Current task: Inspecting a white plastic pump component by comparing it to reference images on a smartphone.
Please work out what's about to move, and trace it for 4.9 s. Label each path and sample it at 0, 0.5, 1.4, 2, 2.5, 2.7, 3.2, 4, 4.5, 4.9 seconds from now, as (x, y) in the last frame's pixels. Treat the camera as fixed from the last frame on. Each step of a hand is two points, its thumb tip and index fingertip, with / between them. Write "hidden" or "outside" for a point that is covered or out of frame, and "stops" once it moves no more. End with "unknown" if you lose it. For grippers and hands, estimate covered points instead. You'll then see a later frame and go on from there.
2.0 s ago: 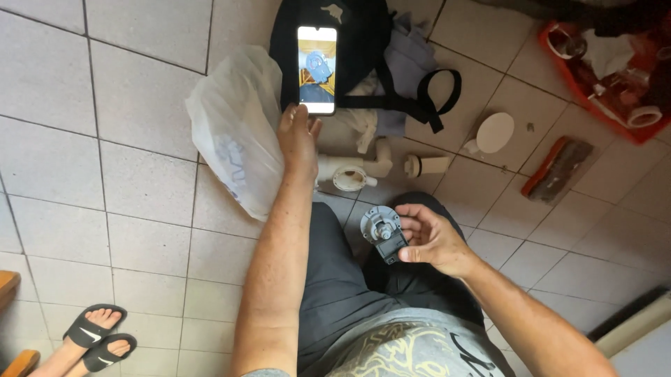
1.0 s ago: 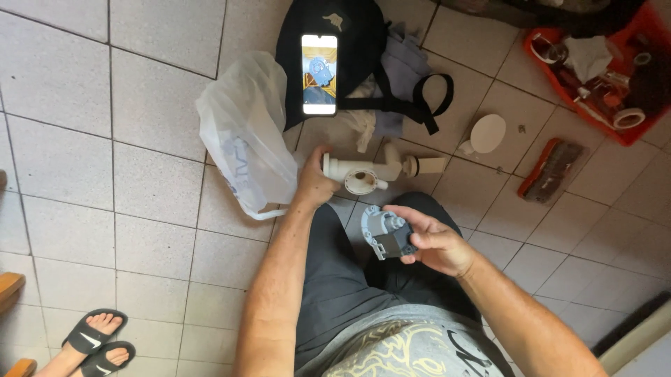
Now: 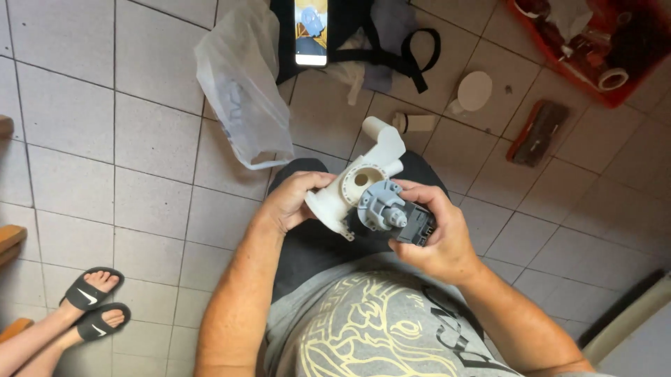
white plastic pump housing: (356, 182) (364, 216) (365, 226) (369, 227) (379, 245) (384, 253) (391, 263) (377, 257) (362, 226) (332, 206)
gray and black pump motor: (393, 213) (399, 241) (400, 255) (402, 261) (411, 283) (418, 290) (424, 297) (416, 283) (411, 247) (375, 237)
left hand: (330, 181)/(339, 178) (341, 219)/(361, 216) (339, 236)/(360, 226) (340, 243)/(363, 224) (352, 278)/(370, 228) (361, 295)/(374, 232) (356, 301)/(374, 268) (334, 286)/(385, 223) (347, 331)/(355, 197) (356, 257)/(326, 166)
right hand: (384, 243)/(402, 194) (405, 258)/(415, 228) (399, 271)/(422, 244) (402, 276)/(427, 255) (401, 299)/(440, 280) (406, 307)/(451, 291) (406, 301)/(463, 299) (403, 303)/(446, 279) (392, 262)/(437, 229) (354, 259)/(400, 213)

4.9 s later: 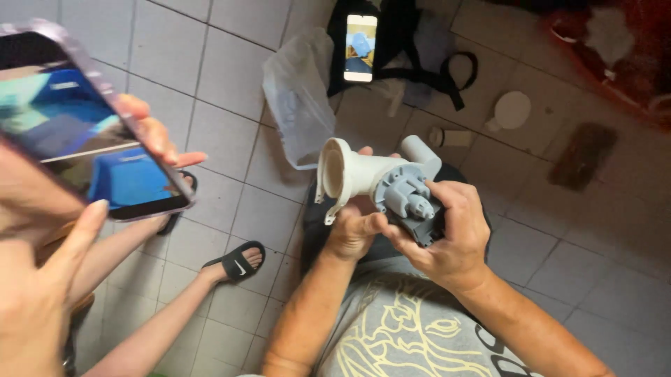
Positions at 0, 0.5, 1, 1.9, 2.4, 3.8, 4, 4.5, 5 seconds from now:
white plastic pump housing: (369, 173) (366, 162) (359, 154) (361, 163) (357, 170) (339, 172) (335, 168) stops
gray and black pump motor: (407, 202) (394, 191) (382, 191) (392, 200) (391, 209) (378, 201) (376, 194) (375, 194) (377, 199)
left hand: (388, 223)/(365, 147) (377, 175)/(378, 156) (360, 167)/(388, 168) (368, 191)/(390, 177) (370, 209)/(389, 184) (355, 203)/(368, 176) (352, 199)/(364, 168) (353, 193)/(362, 135) (352, 190)/(350, 132)
right hand: (386, 222)/(431, 180) (380, 222)/(404, 169) (394, 220)/(406, 159) (392, 226)/(402, 163) (393, 233)/(401, 172) (388, 234)/(383, 160) (371, 231)/(386, 154) (363, 224)/(375, 148) (365, 225)/(376, 153)

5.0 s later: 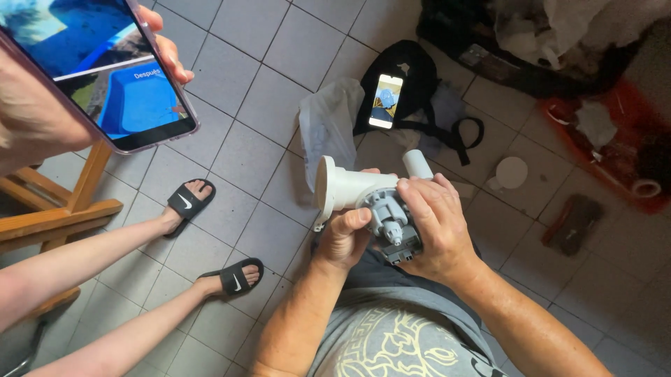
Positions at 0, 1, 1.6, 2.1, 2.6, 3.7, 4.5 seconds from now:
white plastic pump housing: (359, 188) (380, 188) (377, 167) (377, 167) (367, 171) (354, 129) (310, 100)
gray and black pump motor: (391, 224) (417, 232) (405, 218) (407, 212) (403, 204) (391, 147) (338, 126)
left hand: (371, 212)/(374, 166) (418, 239)/(404, 155) (364, 196)/(382, 146) (371, 196)/(382, 146) (387, 205)/(369, 149) (367, 134)/(380, 131) (314, 107)/(343, 90)
right hand: (377, 246)/(397, 183) (425, 230)/(441, 200) (405, 232)/(419, 199) (404, 229)/(420, 192) (390, 219)/(408, 178) (371, 170)/(401, 106) (434, 193)/(447, 152)

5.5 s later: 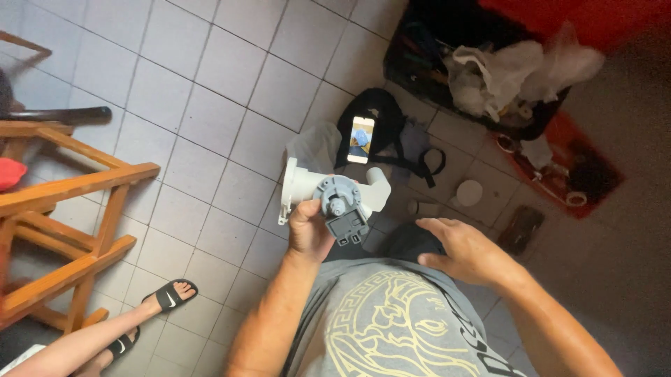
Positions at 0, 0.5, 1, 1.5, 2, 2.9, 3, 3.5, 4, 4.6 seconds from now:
white plastic pump housing: (315, 186) (343, 192) (283, 289) (212, 322) (211, 263) (331, 221) (337, 211) (282, 159) (344, 170) (354, 203)
gray and black pump motor: (342, 209) (385, 201) (306, 280) (238, 305) (230, 242) (352, 237) (358, 229) (296, 180) (329, 181) (338, 216)
left hand: (318, 195)/(338, 178) (355, 204)/(359, 185) (275, 308)/(287, 262) (214, 332)/(220, 295) (214, 268)/(223, 238) (332, 229)/(342, 213) (338, 221)/(347, 213) (283, 171)/(300, 159) (324, 184)/(332, 160) (349, 206)/(343, 190)
right hand: (419, 258)/(423, 223) (508, 233)/(480, 177) (327, 258)/(204, 137) outside (123, 288)/(139, 222) (516, 189)/(517, 180) (510, 182)/(513, 172) (420, 199)/(424, 193) (456, 233)/(456, 234) (481, 230)/(481, 231)

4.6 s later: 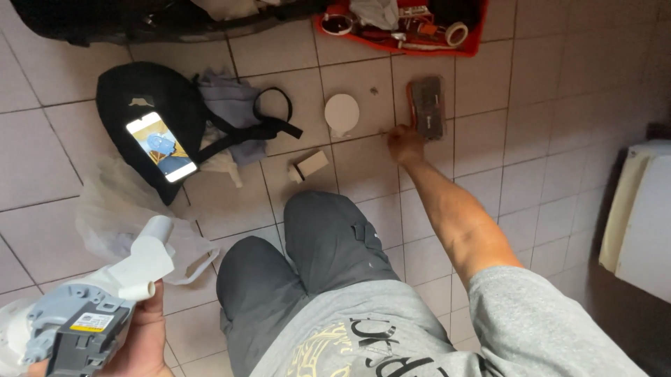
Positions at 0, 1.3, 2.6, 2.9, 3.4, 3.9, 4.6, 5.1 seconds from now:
white plastic pump housing: (105, 281) (88, 277) (41, 263) (46, 275) (101, 336) outside outside outside
gray and black pump motor: (75, 330) (137, 276) (95, 265) (108, 280) (159, 339) outside outside outside
small metal screw: hidden hidden hidden (328, 149) (235, 319) outside outside outside
left hand: (59, 315)/(82, 269) (93, 290)/(108, 258) (42, 281)/(76, 235) (50, 296)/(66, 248) (99, 348)/(125, 297) outside outside outside
right hand: (390, 134)/(392, 135) (384, 128)/(384, 130) (388, 127)/(392, 137) (335, 156)/(327, 149) (246, 320)/(229, 315) outside outside outside

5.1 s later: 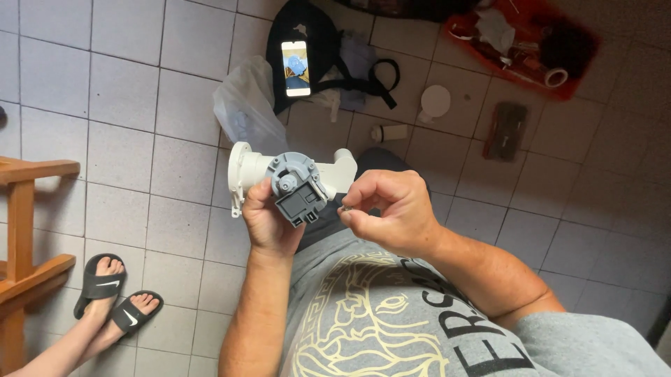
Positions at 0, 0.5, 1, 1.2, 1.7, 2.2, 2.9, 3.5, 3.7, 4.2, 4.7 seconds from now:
white plastic pump housing: (270, 171) (271, 170) (288, 178) (292, 177) (303, 178) (306, 181) (313, 178) (302, 154) (294, 142) (290, 136) (296, 144)
gray and black pump motor: (297, 187) (301, 190) (317, 209) (323, 211) (333, 213) (340, 219) (346, 218) (333, 189) (326, 176) (322, 168) (326, 176)
small metal screw: (345, 207) (356, 197) (366, 182) (366, 178) (343, 175) hidden hidden hidden hidden hidden hidden
left hand: (262, 172)/(278, 168) (269, 176)/(284, 159) (292, 197)/(301, 152) (300, 197)/(306, 153) (310, 197)/(320, 164) (318, 199)/(316, 167) (324, 197)/(321, 168) (317, 165)/(317, 148) (310, 150)/(312, 138) (307, 144)/(308, 127) (308, 165)/(305, 124)
right hand: (346, 216)/(348, 203) (351, 207)/(355, 194) (370, 182)/(362, 176) (372, 182)/(364, 173) (343, 180)/(341, 171) (327, 171)/(316, 171) (338, 171)/(336, 179) (317, 145)/(320, 150) (311, 135)/(316, 139) (311, 128)/(303, 125) (332, 150)/(332, 139)

